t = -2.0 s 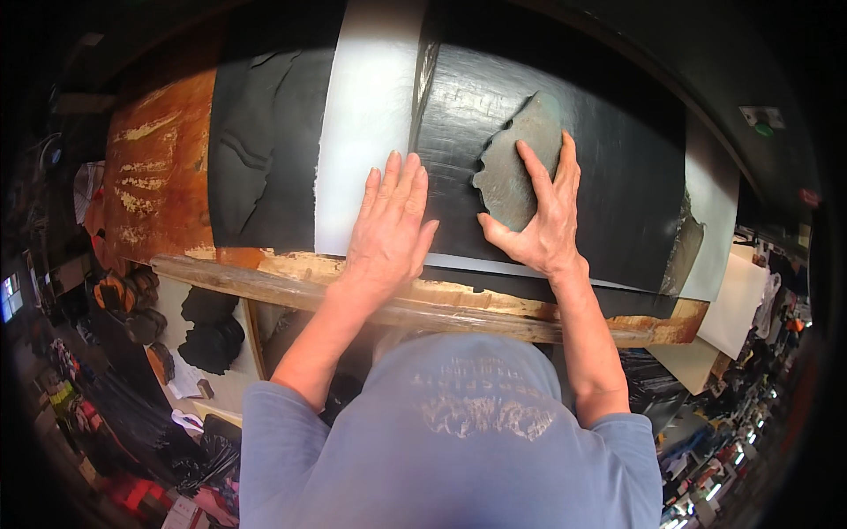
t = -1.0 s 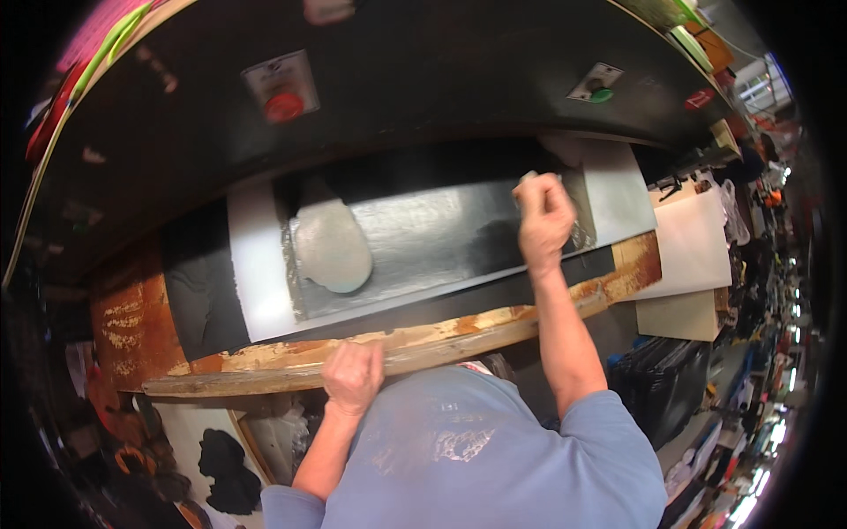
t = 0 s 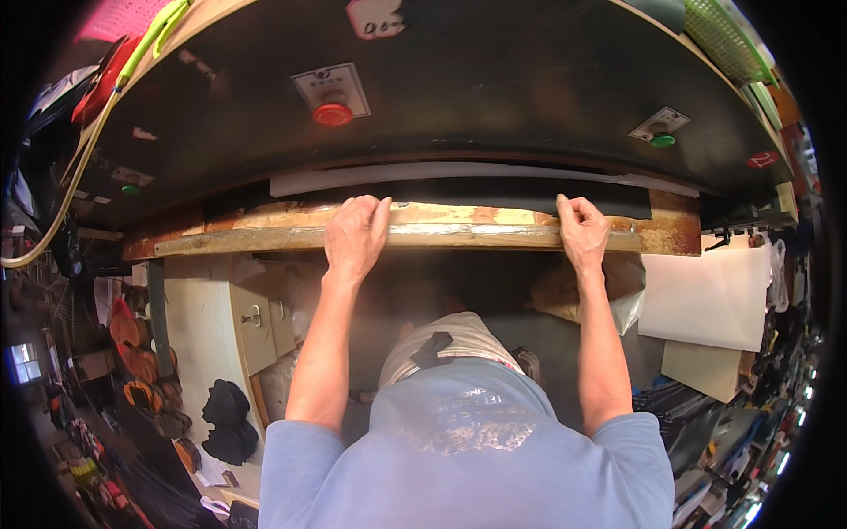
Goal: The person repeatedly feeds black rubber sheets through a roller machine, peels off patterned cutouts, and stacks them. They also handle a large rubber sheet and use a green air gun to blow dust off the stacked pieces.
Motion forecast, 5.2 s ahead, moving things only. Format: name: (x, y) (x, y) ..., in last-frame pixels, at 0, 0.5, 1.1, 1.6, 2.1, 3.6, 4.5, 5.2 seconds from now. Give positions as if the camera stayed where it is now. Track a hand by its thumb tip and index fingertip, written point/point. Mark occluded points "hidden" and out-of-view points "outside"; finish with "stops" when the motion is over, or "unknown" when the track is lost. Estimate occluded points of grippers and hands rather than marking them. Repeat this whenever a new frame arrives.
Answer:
grey sole-shaped metal cutting die: (374, 200) (366, 208) (451, 211) (442, 214) hidden (488, 194) (487, 212) (487, 212)
large glossy black rubber sheet: (463, 156) (470, 213) (470, 213) (479, 217) (468, 215) (440, 218) (444, 228) (452, 239)
worn wooden sliding press table: (443, 222) (373, 298) (373, 298) (414, 321) (451, 304) (410, 329) (428, 321) (454, 283)
left hand: (385, 204)/(375, 216) (335, 244)/(332, 211) (346, 251)/(348, 217) (387, 311)/(389, 307) (376, 274)/(374, 276) (383, 250)/(381, 220) (386, 303)/(386, 303) (405, 278)/(394, 284)
right hand: (560, 197)/(563, 213) (360, 229)/(372, 177) (437, 249)/(436, 200) (455, 234)/(464, 189) (595, 234)/(591, 243) (475, 235)/(488, 185) (578, 192)/(580, 191) (566, 257)/(569, 266)

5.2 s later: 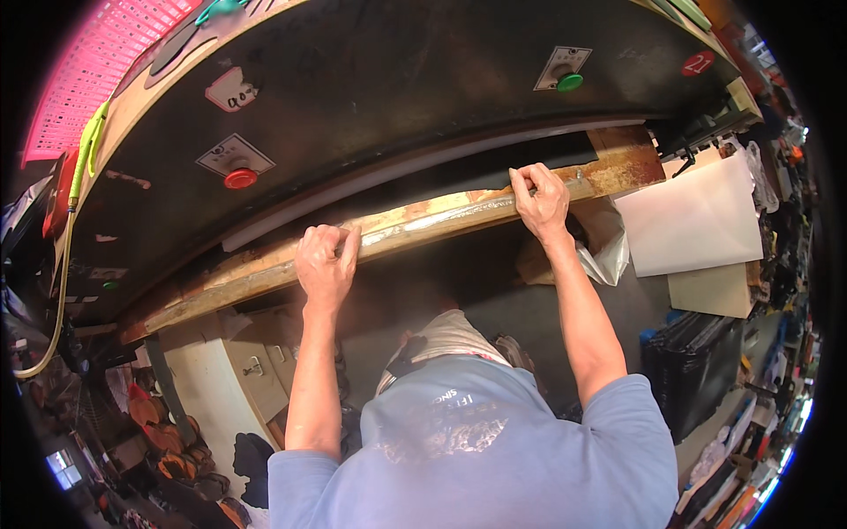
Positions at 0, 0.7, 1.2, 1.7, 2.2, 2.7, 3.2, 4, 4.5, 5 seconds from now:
grey sole-shaped metal cutting die: (431, 165) (431, 165) (445, 169) (484, 173) (480, 167) hidden hidden (496, 153) (553, 127) (551, 156)
large glossy black rubber sheet: (390, 180) (401, 190) (395, 188) (395, 188) (395, 202) hidden hidden (352, 171) (352, 171) (366, 167)
worn wooden sliding press table: (404, 222) (401, 271) (407, 291) (407, 291) (411, 300) (407, 270) (409, 266) (401, 321) stops
left hand: (356, 232)/(347, 241) (366, 271)/(358, 277) (373, 234)/(362, 199) (370, 237)/(363, 207) (380, 295)/(378, 297) (372, 271)/(365, 281) (384, 274)/(375, 281) (340, 256)/(330, 246) (287, 200)/(266, 195) (296, 176)/(299, 174)
right hand: (513, 172)/(520, 180) (448, 202)/(464, 165) (439, 197)/(446, 149) (472, 210)/(479, 158) (482, 171)/(498, 138) (528, 208)/(530, 211) (519, 214)/(523, 216) (479, 183)/(499, 136) (546, 155)/(563, 135) (349, 171)/(351, 137)

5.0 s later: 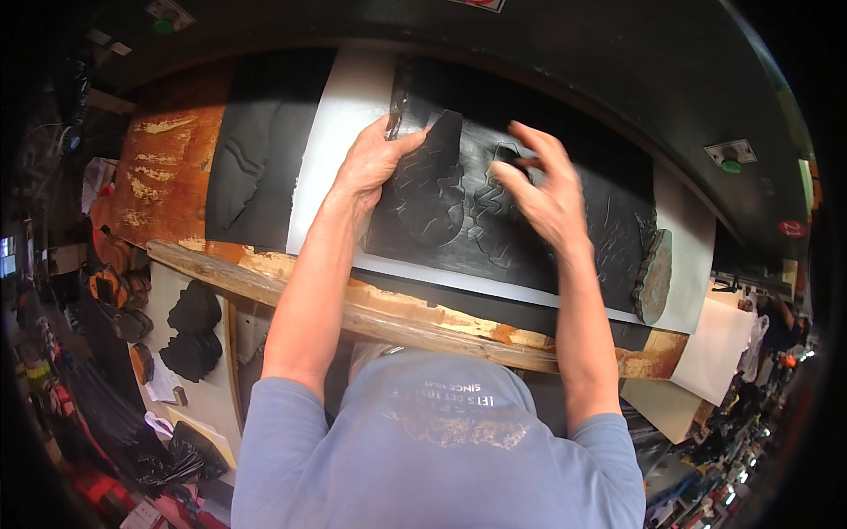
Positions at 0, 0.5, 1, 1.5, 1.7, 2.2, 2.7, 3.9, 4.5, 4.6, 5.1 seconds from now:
large glossy black rubber sheet: (523, 192) (518, 186) (518, 186) (526, 189) (535, 199) (535, 199) (536, 203) (540, 204) (533, 195) stops
black patterned rubber sole cutouts: (431, 183) (562, 271) (506, 203) (515, 205) (533, 241) (574, 226) (577, 232) (620, 240) (676, 322) (665, 317) (245, 274)
left hand: (424, 132)/(424, 125) (379, 152)/(375, 132) (471, 162)/(447, 154) (506, 169)/(504, 151) (453, 156)/(436, 141) (542, 187)/(533, 190) (558, 182)/(558, 176) (615, 216)/(605, 206) (591, 257)/(587, 208) (602, 296)/(609, 234) (234, 290)/(239, 275)
right hand: (497, 176)/(516, 131) (527, 272)/(542, 264) (511, 175)/(517, 155) (517, 178)/(528, 160) (539, 243)/(548, 234) (572, 200)/(588, 186) (574, 206)/(590, 180) (616, 219)/(638, 209) (677, 304)/(691, 298) (669, 307)/(685, 297) (533, 203)/(537, 186)

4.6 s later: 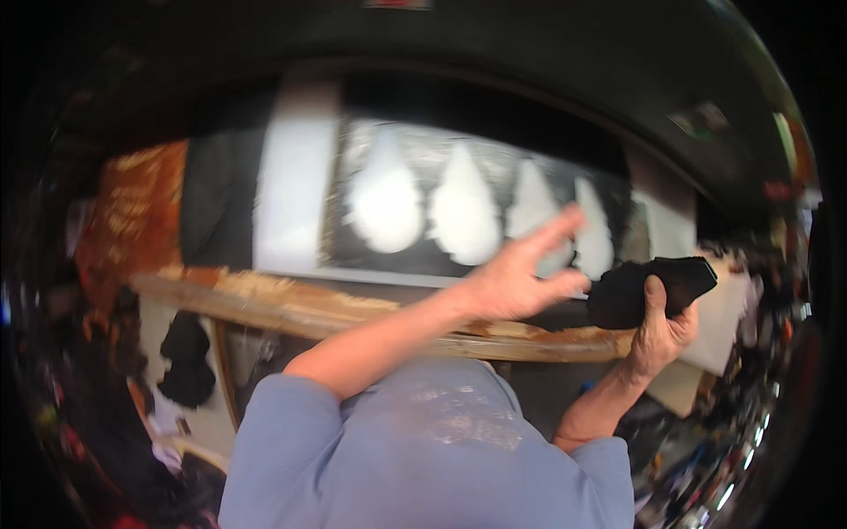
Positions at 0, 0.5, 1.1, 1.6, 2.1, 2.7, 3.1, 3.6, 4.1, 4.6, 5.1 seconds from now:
grey sole-shaped metal cutting die: (637, 234) (637, 234) (637, 234) (636, 228) (638, 225) (520, 190) (422, 176) (402, 173) (388, 173) stops
large glossy black rubber sheet: (500, 192) (500, 192) (500, 192) (500, 192) (502, 181) (454, 200) (474, 185) (474, 185) (487, 207) (476, 208) (473, 195)
worn wooden sliding press table: (404, 328) (404, 328) (404, 328) (404, 328) (404, 328) (404, 328) (404, 328) (404, 328) (424, 303) (435, 269) (428, 275)
black patterned rubber sole cutouts: (646, 291) (225, 295) (192, 329) (179, 345) stops
left hand: (575, 277)/(576, 213) (214, 312)/(217, 298) (188, 349)/(192, 349) (507, 309)/(520, 249) (512, 289)/(514, 275) (500, 376)/(492, 370) (352, 212)/(352, 181) (362, 208)/(359, 180) (396, 300)/(385, 309) (399, 284)/(387, 285) (406, 280)/(391, 276)
right hand: (650, 279)/(665, 268) (497, 192)/(499, 175) (507, 194)/(508, 179) (612, 210)/(632, 194) (625, 244)/(649, 222) (539, 224)/(513, 159) (423, 220)/(443, 151) (396, 229)/(397, 166) (692, 196)/(676, 198) (557, 265)/(558, 273) (582, 253)/(570, 262)

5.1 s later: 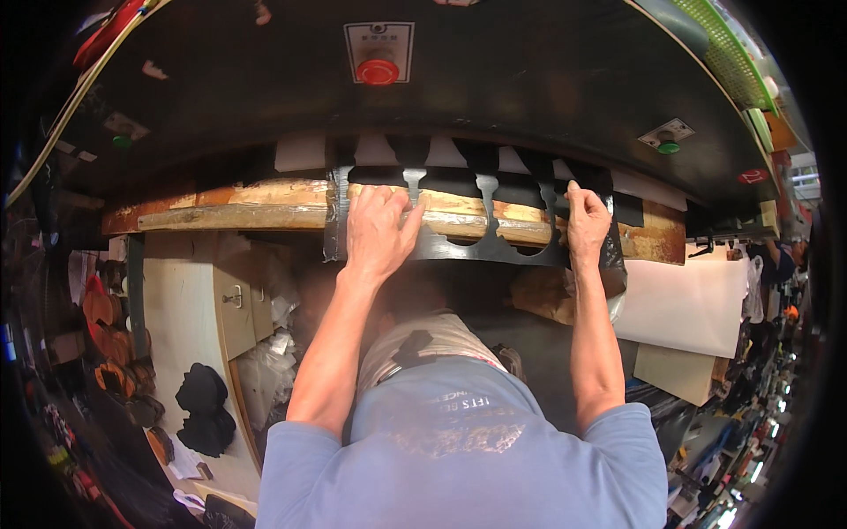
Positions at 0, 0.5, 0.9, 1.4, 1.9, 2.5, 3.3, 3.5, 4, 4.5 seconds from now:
grey sole-shaped metal cutting die: (398, 120) (398, 119) (473, 79) (474, 115) (470, 118) (459, 119) (449, 120) (456, 119) (526, 147) (514, 153)
large glossy black rubber sheet: (470, 165) (473, 162) (473, 162) (473, 162) (463, 173) (457, 164) (470, 150) (470, 150) (470, 150) (460, 141)
worn wooden sliding press table: (437, 216) (429, 223) (429, 223) (429, 223) (447, 222) (457, 201) (437, 214) stops
left hand: (417, 211)/(404, 208) (372, 128)/(369, 98) (376, 133)/(376, 99) (371, 134)/(376, 107) (420, 208)/(415, 209) (449, 204)/(445, 198) (425, 120)/(425, 91) (427, 125)/(429, 93) (430, 122)/(433, 98) (426, 196)/(425, 197)
right hand: (572, 182)/(564, 196) (382, 132)/(399, 86) (471, 105)/(480, 67) (461, 142)/(471, 110) (656, 87)/(649, 97) (556, 177)/(557, 194) (438, 121)/(464, 80) (457, 118)/(473, 75) (511, 140)/(524, 111) (582, 109)/(587, 104)

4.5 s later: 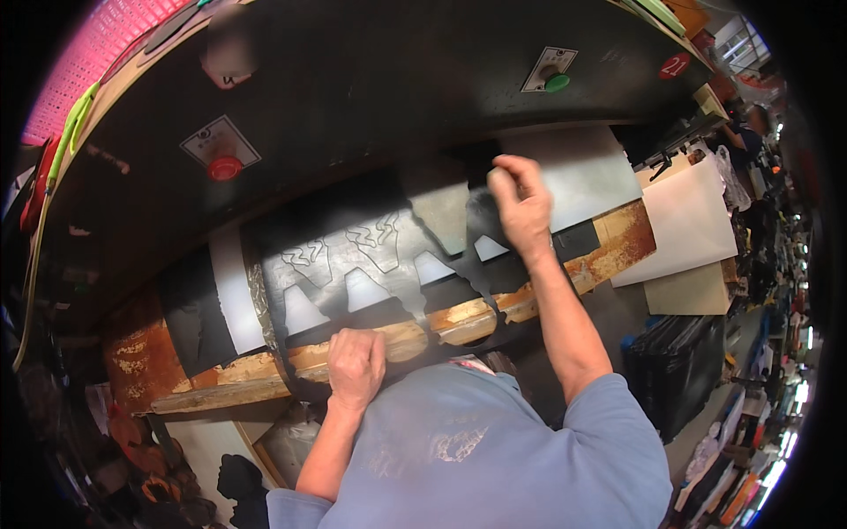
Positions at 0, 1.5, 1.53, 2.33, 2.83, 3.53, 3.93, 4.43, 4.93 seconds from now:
grey sole-shaped metal cutting die: (439, 205) (439, 205) (439, 205) (534, 265) (517, 284) stops
large glossy black rubber sheet: (390, 238) (370, 264) (370, 272) (392, 289) (384, 296) (390, 307) (392, 309) (394, 316) (394, 316)
worn wooden sliding press table: (397, 341) (395, 344) (396, 350) (427, 410) stops
black patterned rubber sole cutouts: (306, 258) (306, 258) (306, 258) (306, 258) (336, 312) (405, 307) (398, 304) (432, 253) (461, 271)
left hand: (378, 335)/(377, 338) (410, 362)/(403, 364) (413, 369)/(406, 370) (311, 343)/(307, 332) (311, 341)/(329, 329) (373, 335)/(369, 330) (375, 318)/(382, 324) (362, 340)/(358, 322) (446, 312)/(445, 313)
right hand: (493, 173)/(497, 161) (466, 266)/(481, 221) (458, 270)/(474, 223) (520, 299)/(533, 260) (358, 351)/(344, 317) (435, 328)/(418, 315) (425, 354)/(413, 310) (466, 254)/(457, 262) (493, 305)/(477, 288)

